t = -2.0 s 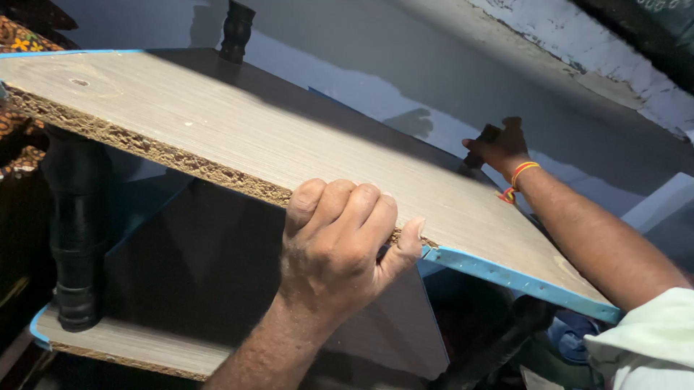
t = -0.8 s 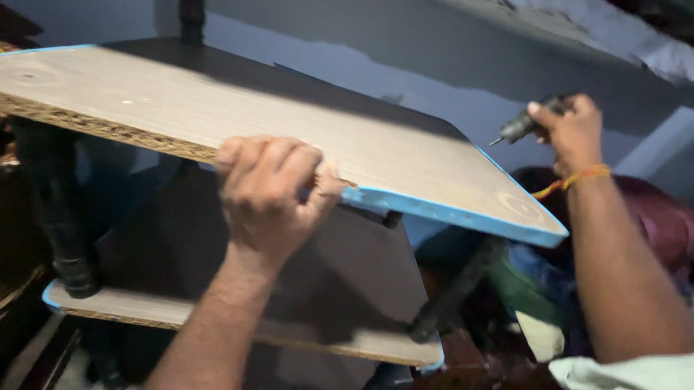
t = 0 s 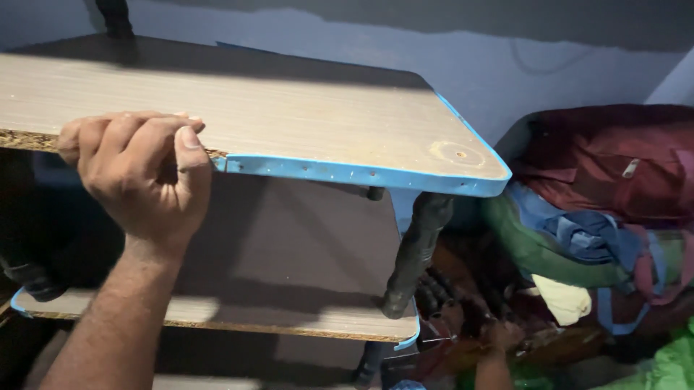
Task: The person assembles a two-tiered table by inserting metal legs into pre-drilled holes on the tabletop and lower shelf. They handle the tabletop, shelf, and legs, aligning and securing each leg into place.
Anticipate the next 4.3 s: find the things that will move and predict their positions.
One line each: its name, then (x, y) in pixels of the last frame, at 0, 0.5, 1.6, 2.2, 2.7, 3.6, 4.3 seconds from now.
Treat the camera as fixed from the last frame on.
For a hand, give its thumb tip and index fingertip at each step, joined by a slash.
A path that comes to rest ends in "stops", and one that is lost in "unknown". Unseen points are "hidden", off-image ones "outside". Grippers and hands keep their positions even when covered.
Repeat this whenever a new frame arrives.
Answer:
wood-grain board with blue trim: (217, 100) (229, 97) (150, 103) (204, 103) (193, 98) (127, 112) (7, 106)
two-tier shelf frame with black legs: (239, 282) (239, 282) (234, 292) (221, 297) (219, 307) (180, 337) outside
left hand: (182, 137)/(191, 135) (176, 133)/(188, 130) (120, 188)/(68, 132) (58, 268)/(37, 267) (69, 288)/(30, 286) (69, 334)/(24, 321) (66, 333)/(8, 321)
right hand: (487, 315)/(493, 320) (472, 312)/(476, 314) (365, 339)/(382, 313) (358, 333)/(376, 319) (367, 318)/(383, 303) (390, 296)/(420, 294) (194, 173)/(214, 101)

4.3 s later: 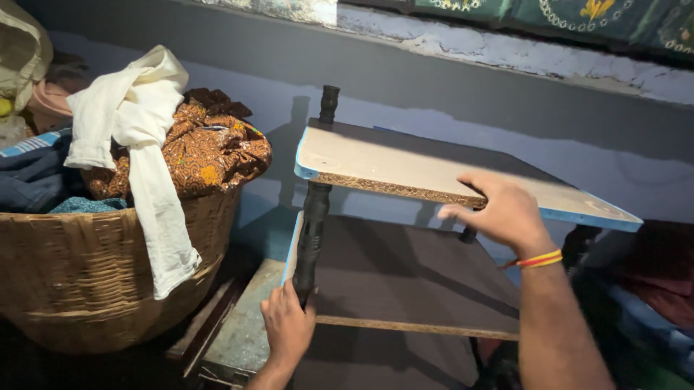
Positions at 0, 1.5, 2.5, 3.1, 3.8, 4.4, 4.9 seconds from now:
wood-grain board with blue trim: (439, 165) (453, 200) (470, 239) (472, 235) (477, 236) stops
short black leg with screw: (329, 104) (329, 104) (305, 86) (299, 79) (302, 82) (303, 86) (308, 88)
two-tier shelf frame with black legs: (407, 298) (402, 385) stops
left hand: (315, 294)/(290, 278) (280, 128)/(269, 100) (329, 106)/(318, 90) (331, 97)/(313, 75) (338, 102)/(326, 73) (338, 102)/(327, 76) (336, 105)/(315, 82)
right hand: (451, 204)/(465, 172) (513, 275)/(488, 240) (535, 341)/(505, 302) (537, 363)/(504, 308) (533, 371)/(510, 307) (544, 362)/(507, 306) (545, 353)/(509, 304)

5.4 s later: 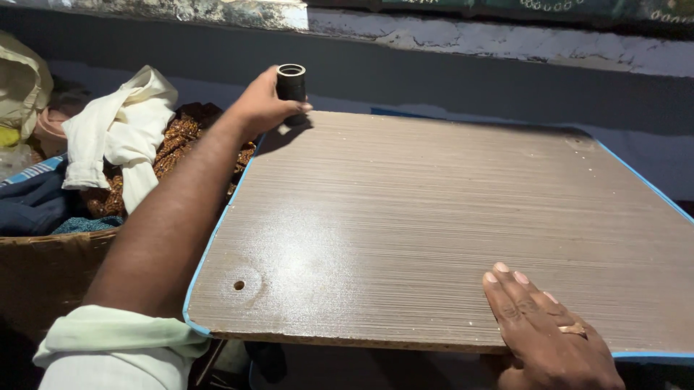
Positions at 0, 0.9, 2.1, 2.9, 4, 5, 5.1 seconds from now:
right hand: (534, 339)/(501, 284) (540, 320)/(498, 277) (534, 321)/(499, 277) (536, 322)/(496, 279) (533, 307)/(495, 276) (538, 302)/(495, 269) (534, 297)/(495, 269)

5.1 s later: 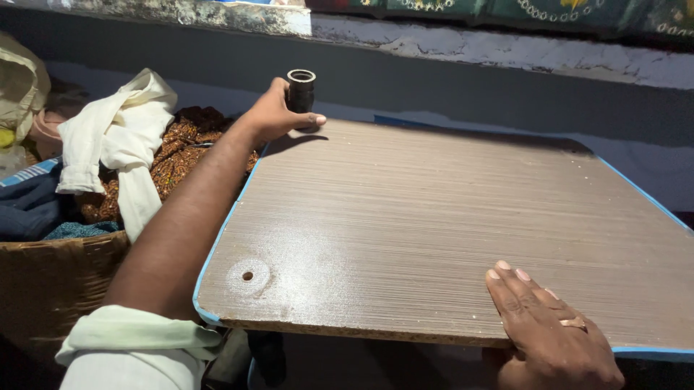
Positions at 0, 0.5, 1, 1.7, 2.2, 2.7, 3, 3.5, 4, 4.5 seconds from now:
wood-grain board with blue trim: (442, 212) (437, 213) (440, 211) (438, 209) (440, 209) (441, 208) (441, 207) (435, 194) (428, 175) (431, 171)
short black leg with screw: (301, 99) (297, 100) (298, 100) (296, 100) (302, 103) (299, 101) (304, 97) (266, 69) (199, 123) (198, 178)
left hand: (315, 120)/(294, 90) (315, 117)/(297, 93) (318, 110)/(306, 84) (312, 111)/(298, 86) (310, 119)/(302, 88) (316, 116)/(294, 90) (313, 110)/(297, 84) (289, 81)/(267, 63) (227, 127)/(200, 113) (226, 183)/(205, 171)
right hand: (537, 311)/(498, 281) (533, 307)/(495, 279) (539, 307)/(496, 278) (533, 303)/(493, 281) (514, 302)/(490, 279) (511, 310)/(492, 275) (504, 309)/(493, 271) (512, 277)/(481, 243) (488, 216)/(460, 196) (471, 203)/(453, 183)

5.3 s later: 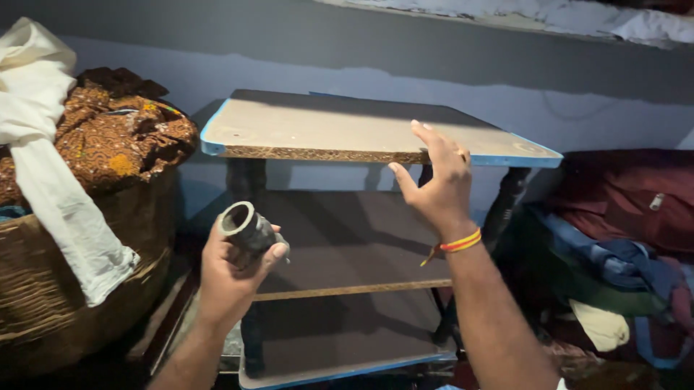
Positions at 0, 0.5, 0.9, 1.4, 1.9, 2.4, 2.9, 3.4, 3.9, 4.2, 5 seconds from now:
short black leg with screw: (252, 232) (369, 280) (462, 309) (526, 326) (516, 310) (519, 306) hidden hidden hidden hidden hidden
two-tier shelf frame with black legs: (352, 271) (352, 271) (352, 271) (352, 271) (352, 271) (352, 271) (352, 271) (352, 271) (352, 271) (365, 265) (365, 264)
left hand: (282, 248)/(260, 221) (385, 298)/(375, 265) (373, 267)/(358, 241) (366, 261)/(345, 240) (365, 260)/(344, 239) (364, 261)/(344, 241) (364, 260)/(344, 242) (366, 256)/(344, 239) (369, 259)/(349, 246) (365, 261)/(357, 237) (262, 271)/(250, 261)
right hand: (390, 168)/(414, 125) (383, 310)/(373, 302) (478, 335)/(469, 336) (540, 339)/(546, 340) (525, 310)/(525, 311) (528, 294)/(528, 293) (508, 307)/(512, 310) (502, 320)/(513, 298) (485, 306)/(492, 300) (479, 289)/(490, 279) (451, 311)/(461, 298)

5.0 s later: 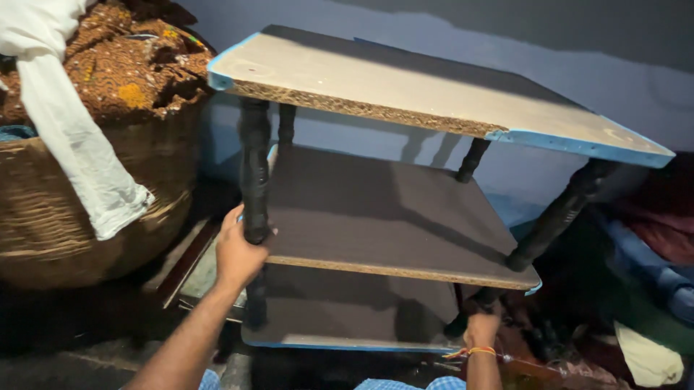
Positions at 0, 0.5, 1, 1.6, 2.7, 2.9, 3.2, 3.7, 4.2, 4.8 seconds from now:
wood-grain board with blue trim: (418, 89) (419, 84) (437, 85) (443, 88) (462, 90) (446, 90) (437, 76) (406, 61) (385, 79) (359, 130)
two-tier shelf frame with black legs: (385, 238) (390, 234) (396, 235) (381, 245) (365, 252) stops
left hand: (273, 232)/(261, 220) (272, 222)/(263, 214) (285, 219)/(274, 205) (284, 224)/(259, 185) (282, 92)/(284, 67) (263, 98)/(265, 67) (203, 112)/(204, 71) (93, 171)/(109, 120) (65, 188)/(48, 150) (83, 273)/(73, 239)
right hand: (470, 298)/(484, 286) (473, 294)/(483, 282) (484, 298)/(515, 297) (587, 210)/(524, 199) (537, 117)/(527, 104) (532, 119)/(523, 107) (521, 107)/(516, 109) (467, 114)/(462, 129) (376, 171)/(379, 169) (265, 306)/(245, 304)

